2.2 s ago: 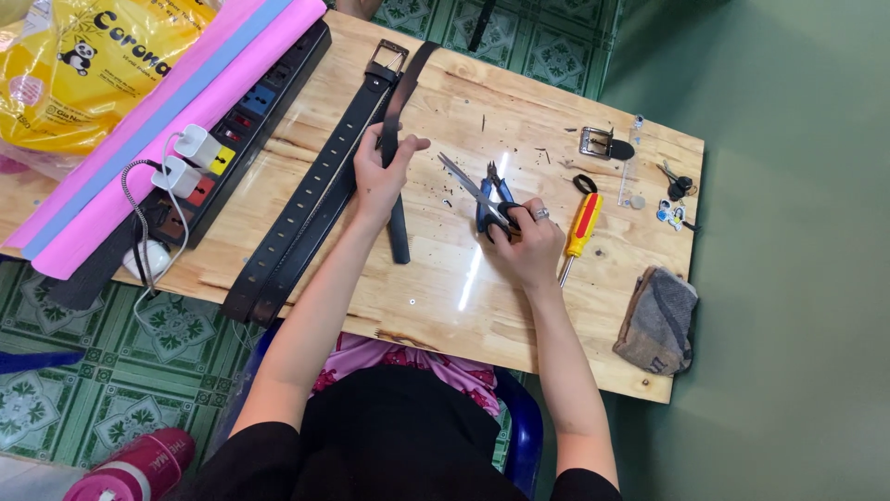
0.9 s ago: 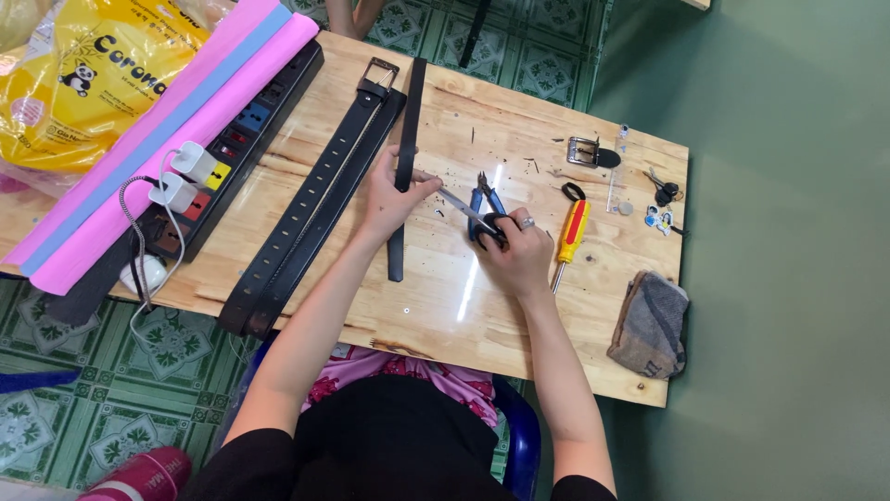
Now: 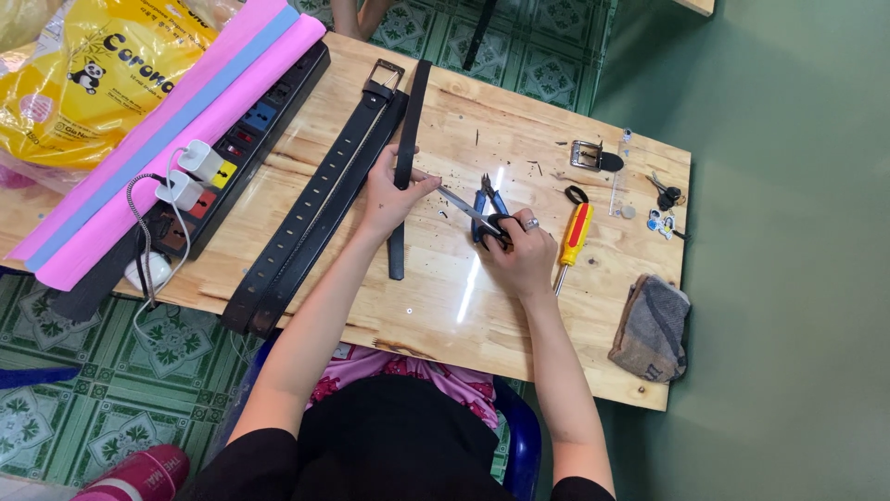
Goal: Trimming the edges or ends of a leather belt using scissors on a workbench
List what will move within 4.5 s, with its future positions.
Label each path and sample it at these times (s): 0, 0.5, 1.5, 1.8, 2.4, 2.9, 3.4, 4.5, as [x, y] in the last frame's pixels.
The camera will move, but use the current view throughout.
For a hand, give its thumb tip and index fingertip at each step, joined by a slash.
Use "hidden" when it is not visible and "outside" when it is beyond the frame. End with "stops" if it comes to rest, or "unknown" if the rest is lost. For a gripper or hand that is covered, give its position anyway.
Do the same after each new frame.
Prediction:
left hand: [439, 179]/[416, 148] [439, 177]/[416, 148] [428, 163]/[408, 144] [418, 160]/[407, 145] [444, 185]/[420, 152] stops

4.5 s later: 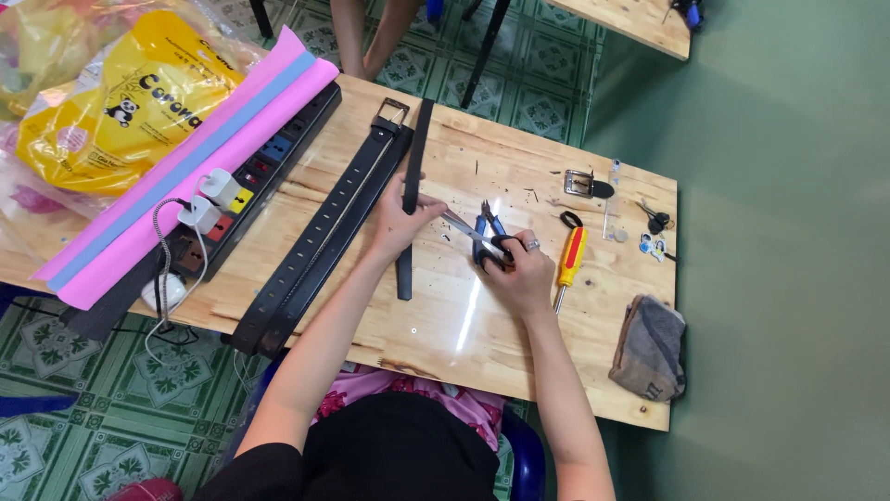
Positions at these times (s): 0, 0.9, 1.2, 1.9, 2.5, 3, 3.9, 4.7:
narrow black leather strap: [412, 191] [409, 189] [421, 193] [395, 184] [433, 190] stops
left hand: [447, 207]/[424, 176] [436, 198]/[421, 173] [456, 219]/[433, 183] [429, 195]/[406, 166] [439, 202]/[444, 188] stops

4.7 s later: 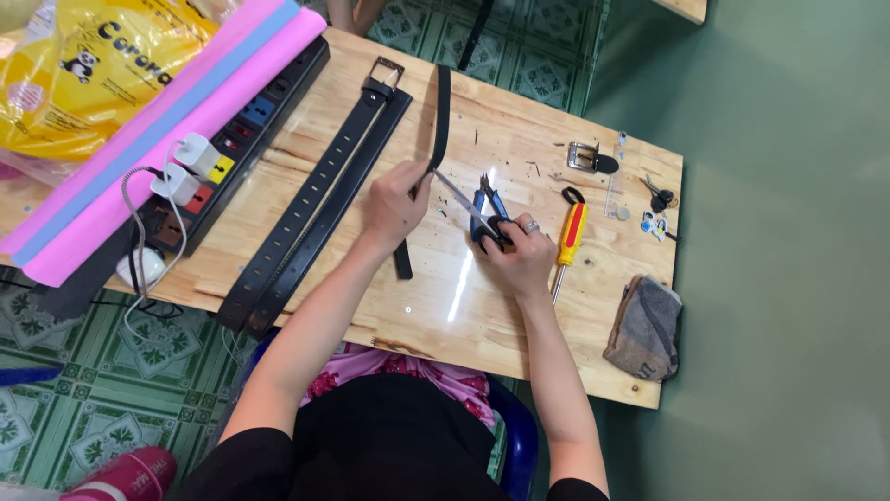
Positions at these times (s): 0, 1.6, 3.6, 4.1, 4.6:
narrow black leather strap: [435, 163] [509, 216] [504, 210] stops
large black-handled scissors: [481, 220] [552, 230] [552, 232] [549, 233] [560, 245]
left hand: [431, 175]/[437, 164] [458, 177]/[476, 171] unknown
right hand: [486, 234]/[500, 231] [503, 217]/[512, 219] [493, 219]/[500, 216] [494, 218]/[502, 211] [503, 224]/[506, 210]

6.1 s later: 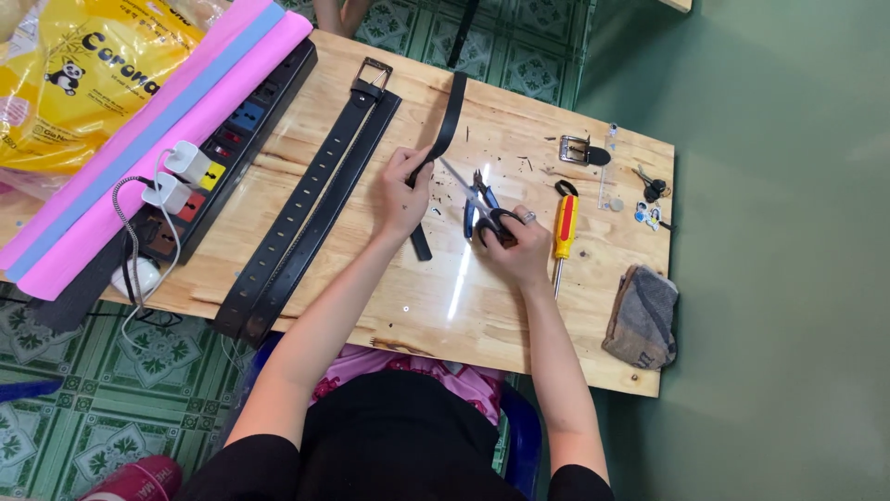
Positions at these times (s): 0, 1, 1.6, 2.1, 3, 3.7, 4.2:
right hand: [484, 228]/[498, 232] [486, 231]/[497, 237] [486, 232]/[495, 236] [484, 232]/[491, 234] [476, 233]/[484, 239] [480, 228]/[490, 229] [464, 230]/[491, 232]

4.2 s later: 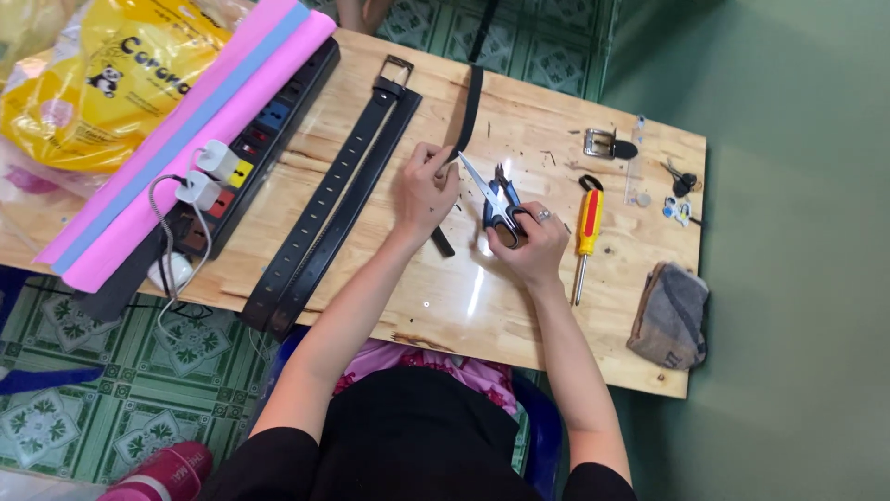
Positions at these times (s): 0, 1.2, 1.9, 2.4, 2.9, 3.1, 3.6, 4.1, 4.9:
large black-handled scissors: [495, 203] [509, 205] [502, 204] [537, 189] [761, 71] [885, 5] [881, 21] outside hidden
right hand: [485, 226]/[512, 229] [503, 226]/[523, 229] [496, 225]/[522, 229] [524, 220]/[559, 210] unknown

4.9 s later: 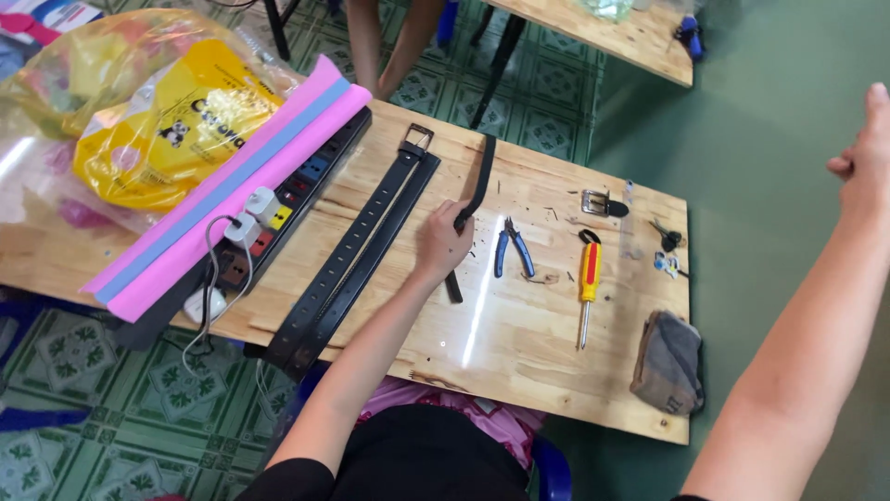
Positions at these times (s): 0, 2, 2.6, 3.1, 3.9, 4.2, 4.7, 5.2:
narrow black leather strap: [470, 209] [481, 235] [472, 220] stops
left hand: [472, 218]/[473, 201] [475, 255]/[474, 233] [480, 219]/[479, 201] [483, 222]/[482, 214] stops

